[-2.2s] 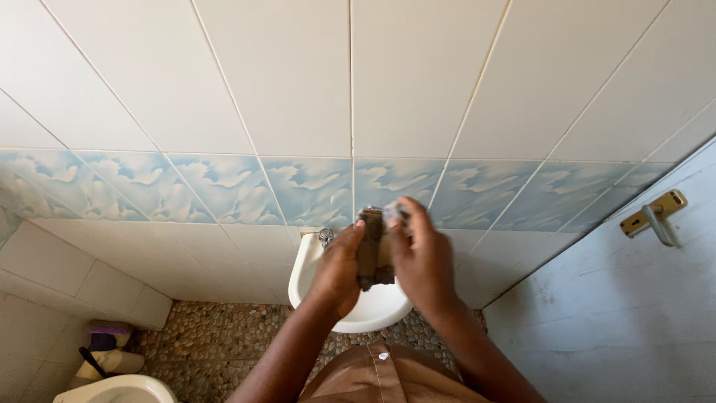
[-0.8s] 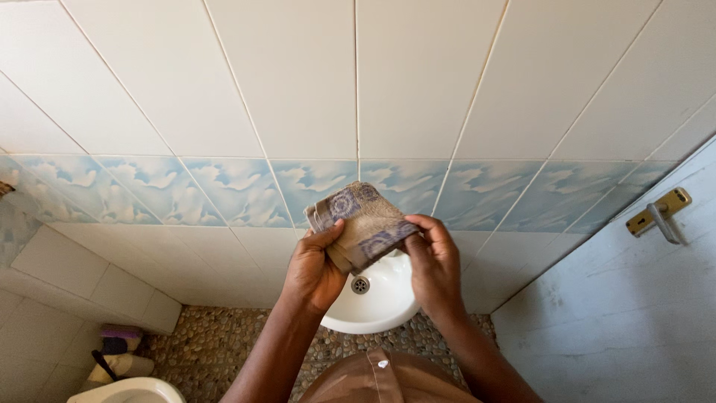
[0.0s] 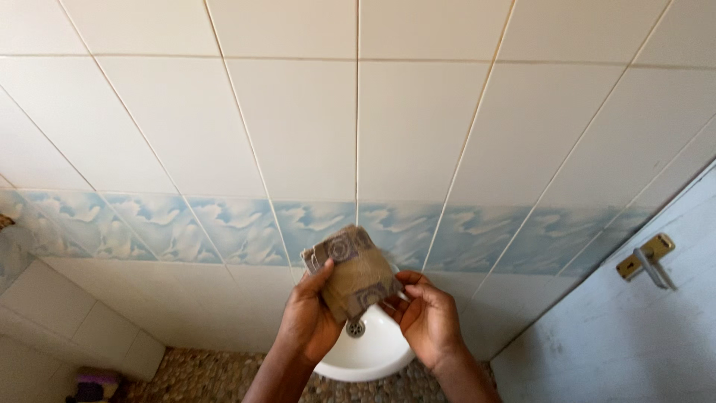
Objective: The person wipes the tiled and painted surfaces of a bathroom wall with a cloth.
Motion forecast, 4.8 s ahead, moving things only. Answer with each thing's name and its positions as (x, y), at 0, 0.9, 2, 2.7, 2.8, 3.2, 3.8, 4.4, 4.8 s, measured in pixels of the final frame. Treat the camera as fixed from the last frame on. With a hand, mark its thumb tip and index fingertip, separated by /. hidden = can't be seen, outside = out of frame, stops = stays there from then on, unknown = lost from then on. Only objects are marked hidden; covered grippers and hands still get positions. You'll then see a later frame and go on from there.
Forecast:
beige cloth with purple pattern: (352, 272) (368, 297) (384, 289) outside outside outside outside outside outside
left hand: (325, 260)/(342, 248) (348, 279)/(367, 272) (379, 285)/(385, 273) outside outside outside outside outside outside
right hand: (409, 282)/(402, 270) (382, 285)/(371, 266) (400, 268)/(383, 262) (495, 33)/outside outside outside outside outside outside

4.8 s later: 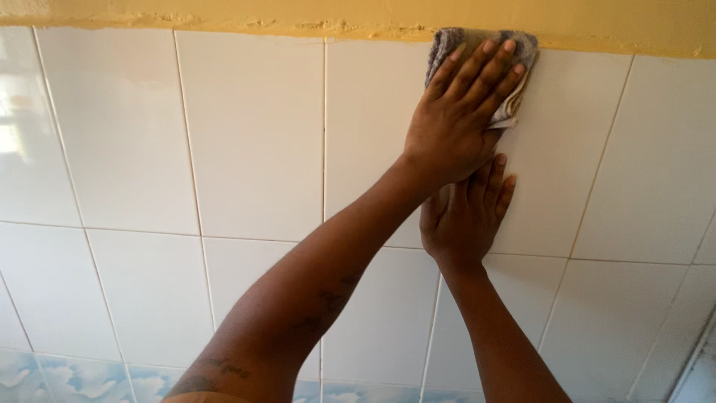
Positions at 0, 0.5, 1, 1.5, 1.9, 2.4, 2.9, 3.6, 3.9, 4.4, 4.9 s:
beige cloth with purple pattern: (482, 74) (298, 38) (474, 55) (208, 24) (379, 74) (243, 32) (155, 48) (280, 92) (363, 80) (480, 128) (417, 74)
left hand: (485, 118)/(501, 54) (344, 61)/(310, 6) (502, 93)/(510, 32) (258, 44)/outside (408, 118)/(411, 54) (285, 60)/outside (199, 81)/(160, 19) (322, 137)/(314, 87) (399, 102)/(384, 57) (489, 151)/(502, 104) (441, 74)/(417, 77)
right hand: (431, 184)/(473, 146) (434, 182)/(474, 147) (430, 187)/(471, 149) (431, 183)/(470, 148) (433, 119)/(477, 79) (426, 105)/(471, 66) (432, 108)/(472, 66) (435, 111)/(472, 68) (430, 116)/(469, 74) (422, 126)/(451, 82) (427, 122)/(460, 73)

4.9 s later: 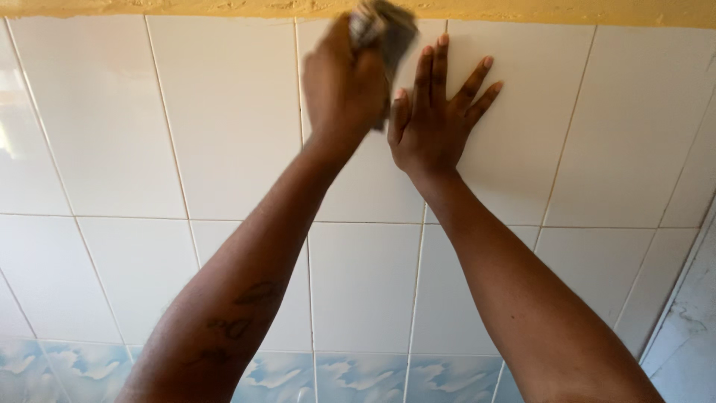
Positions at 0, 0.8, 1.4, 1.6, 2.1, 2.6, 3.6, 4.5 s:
beige cloth with purple pattern: (380, 50) (374, 43) (418, 102) (417, 107) (402, 103) (368, 136) (330, 148) (258, 50)
left hand: (403, 49)/(381, 53) (382, 59)/(366, 33) (437, 118)/(444, 89) (410, 122)/(424, 102) (415, 116)/(411, 71) (358, 174)/(361, 125) (361, 171)/(355, 122) (305, 45)/outside
right hand: (397, 97)/(425, 48) (402, 92)/(415, 63) (404, 83)/(416, 45) (398, 78)/(411, 37) (402, 87)/(452, 46) (379, 100)/(457, 44) (402, 85)/(448, 43) (404, 87)/(447, 48)

